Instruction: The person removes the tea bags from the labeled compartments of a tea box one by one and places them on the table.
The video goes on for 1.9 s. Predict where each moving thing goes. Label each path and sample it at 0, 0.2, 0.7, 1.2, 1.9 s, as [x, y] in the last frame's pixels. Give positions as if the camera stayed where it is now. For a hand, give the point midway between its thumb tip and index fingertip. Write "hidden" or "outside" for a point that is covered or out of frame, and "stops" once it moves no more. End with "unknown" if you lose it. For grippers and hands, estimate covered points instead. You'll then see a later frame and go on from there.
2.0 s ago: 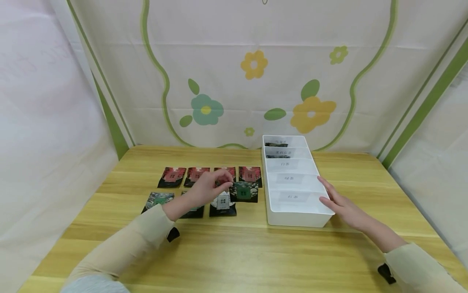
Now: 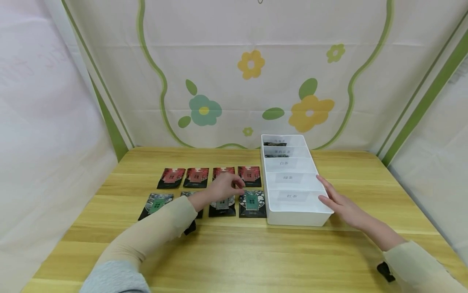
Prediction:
left hand: [245, 193] [250, 201] [250, 203] [249, 195] [272, 154]

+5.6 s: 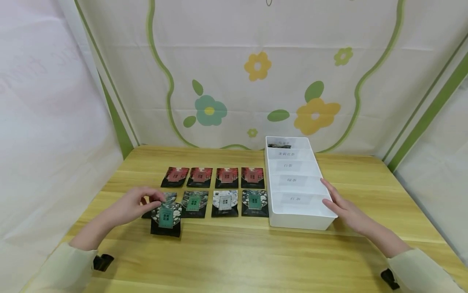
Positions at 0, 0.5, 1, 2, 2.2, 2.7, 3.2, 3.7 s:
green-label jasmine tea bag: [166, 219] [149, 236] [145, 242] [145, 243] [145, 243] [149, 243] stops
left hand: [162, 206] [149, 221] [144, 230] [146, 231] [145, 231] [151, 209] [203, 177] [247, 157]

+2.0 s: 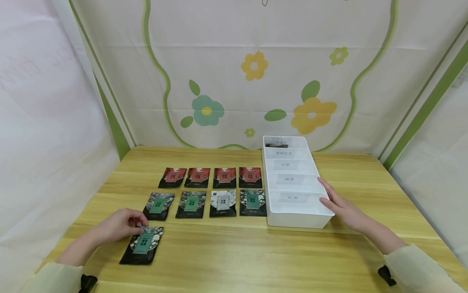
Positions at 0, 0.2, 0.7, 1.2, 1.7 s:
left hand: [144, 233] [143, 233] [149, 210] [201, 177] [245, 157]

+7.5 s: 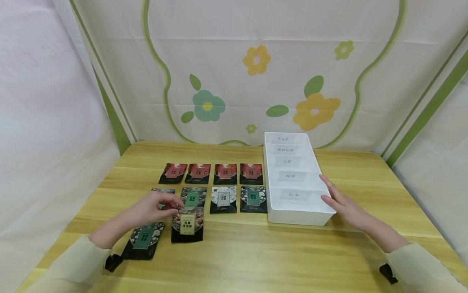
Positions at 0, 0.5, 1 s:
brown yellow-label oolong tea bag: [187, 225] [182, 235] [179, 240]
left hand: [179, 213] [177, 221] [175, 225]

